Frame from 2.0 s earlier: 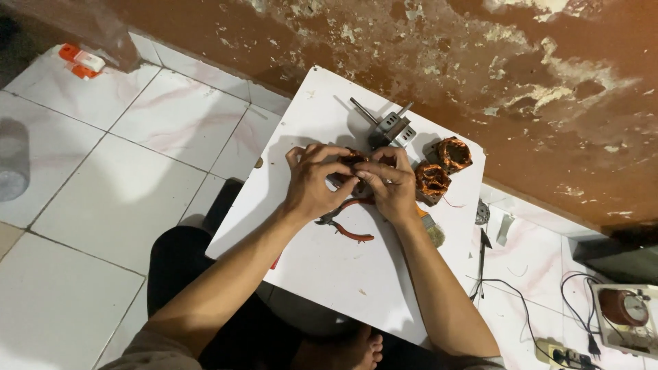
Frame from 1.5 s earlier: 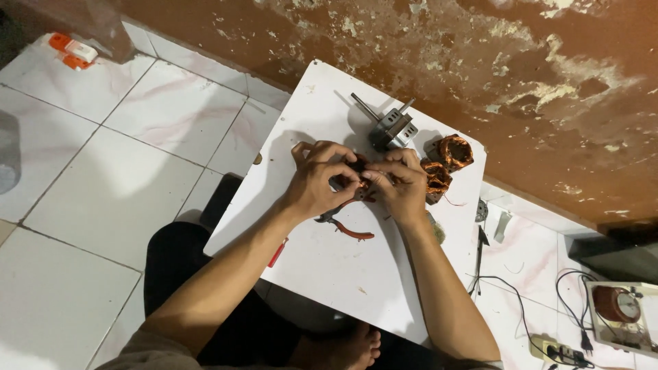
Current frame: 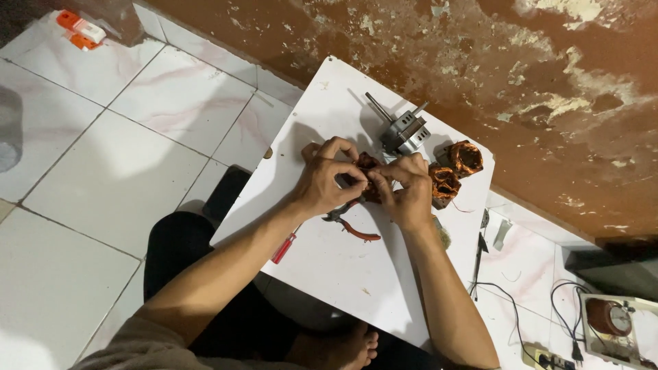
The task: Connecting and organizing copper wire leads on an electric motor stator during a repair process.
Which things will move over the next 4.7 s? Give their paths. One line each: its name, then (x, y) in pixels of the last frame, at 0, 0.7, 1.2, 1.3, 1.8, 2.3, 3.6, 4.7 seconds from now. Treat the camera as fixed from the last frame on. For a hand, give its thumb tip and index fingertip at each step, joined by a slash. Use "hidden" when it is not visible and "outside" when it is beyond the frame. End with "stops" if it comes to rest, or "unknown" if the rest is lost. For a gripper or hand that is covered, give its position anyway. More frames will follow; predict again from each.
right hand: (370, 171)/(373, 173) (379, 170)/(383, 172) (379, 181)/(380, 179) (378, 183)/(381, 179) (377, 183)/(377, 182) (382, 177)/(384, 174) (376, 185)/(381, 186) (373, 186)/(380, 184)

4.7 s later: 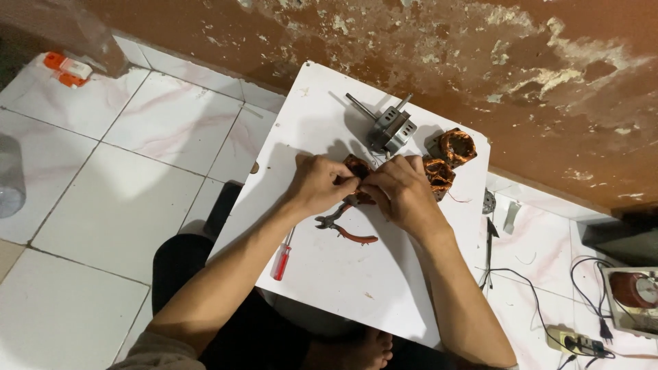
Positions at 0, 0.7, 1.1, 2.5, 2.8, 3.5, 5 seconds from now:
left hand: (357, 181)/(350, 187) (355, 180)/(353, 183) (357, 180)/(353, 184) (347, 179)/(349, 185) (347, 184)/(350, 187) (352, 180)/(349, 187) (355, 175)/(352, 171)

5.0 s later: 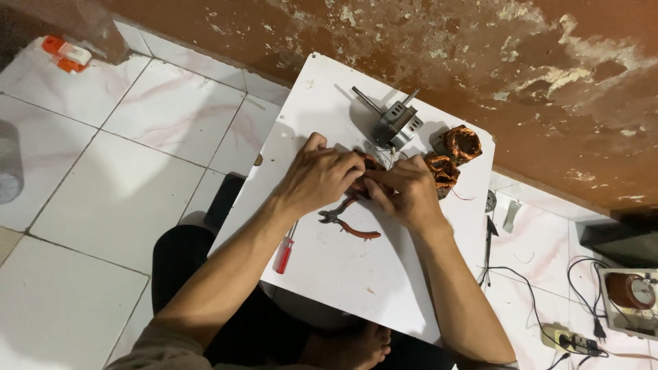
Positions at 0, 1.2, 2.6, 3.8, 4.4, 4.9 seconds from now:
copper-wound motor stator with wire leads: (363, 175) (363, 174) (365, 173) (373, 209) stops
left hand: (360, 169)/(358, 165) (365, 177)/(360, 176) (365, 178)/(364, 174) (289, 217)/(300, 192) (239, 349)/(232, 355) outside/(259, 355)
right hand: (365, 179)/(369, 178) (375, 181)/(377, 178) (376, 164)/(379, 162) (398, 257)/(404, 247) (377, 296)/(387, 279) (390, 270)/(407, 275)

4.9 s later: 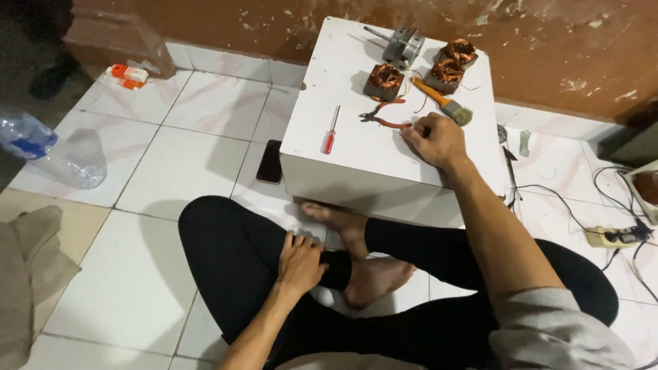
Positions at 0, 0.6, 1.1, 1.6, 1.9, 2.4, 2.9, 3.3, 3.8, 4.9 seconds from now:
left hand: (325, 265)/(319, 251) (325, 318)/(320, 311) (347, 306)/(342, 304) (333, 276)/(332, 271) (336, 209)/(326, 219) (391, 76)/(383, 81) (382, 88)/(378, 86) (380, 92)/(376, 91) (381, 93)/(377, 93) (381, 78)/(377, 82)
right hand: (405, 132)/(420, 139) (416, 147)/(423, 151) (403, 148)/(406, 133) (400, 138)/(400, 133) (407, 128)/(403, 123) (392, 90)/(389, 88) (392, 92)/(390, 85) (391, 96)/(390, 91) (391, 83)/(390, 78) (396, 74)/(397, 72)

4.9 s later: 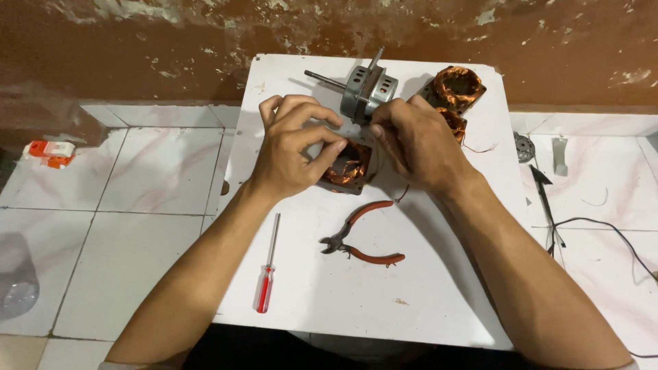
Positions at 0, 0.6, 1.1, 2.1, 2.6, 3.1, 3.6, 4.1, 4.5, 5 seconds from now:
copper-wound motor stator with wire leads: (345, 166) (347, 167) (345, 169) (340, 168) (341, 167) (351, 163) (361, 161) stops
left hand: (345, 141)/(340, 147) (351, 141)/(346, 146) (351, 149)/(345, 150) (346, 168)/(339, 162) (350, 173)/(339, 163) (356, 166)/(342, 165) (348, 170)/(342, 168) (348, 162)/(347, 162) (344, 164)/(344, 164) (343, 166)/(343, 164)
right hand: (373, 129)/(374, 123) (354, 142)/(356, 133) (366, 144)/(368, 140) (358, 171)/(359, 166) (359, 161)/(356, 159) (355, 158)/(358, 155) (356, 152)/(359, 149) (353, 153)/(360, 149) (366, 160)/(366, 151) (364, 169)/(356, 162)

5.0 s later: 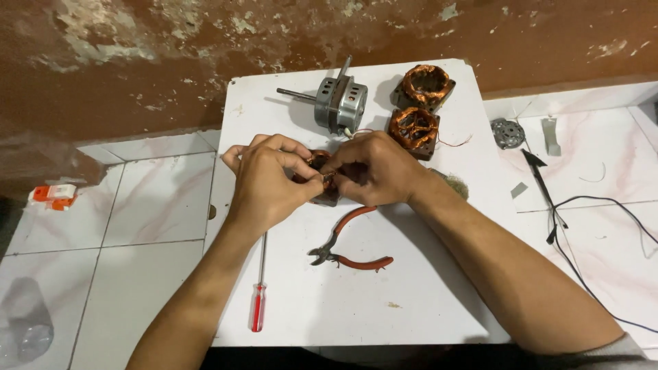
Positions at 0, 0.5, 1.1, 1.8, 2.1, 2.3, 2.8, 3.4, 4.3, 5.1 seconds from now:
right hand: (336, 182)/(326, 177) (338, 184)/(328, 180) (336, 182)/(331, 173) (332, 186)/(328, 179) (330, 187)/(326, 178) (327, 186)/(326, 178) (329, 188)/(327, 174) (320, 183)/(322, 179) (337, 170)/(330, 169) (335, 158)/(333, 156)

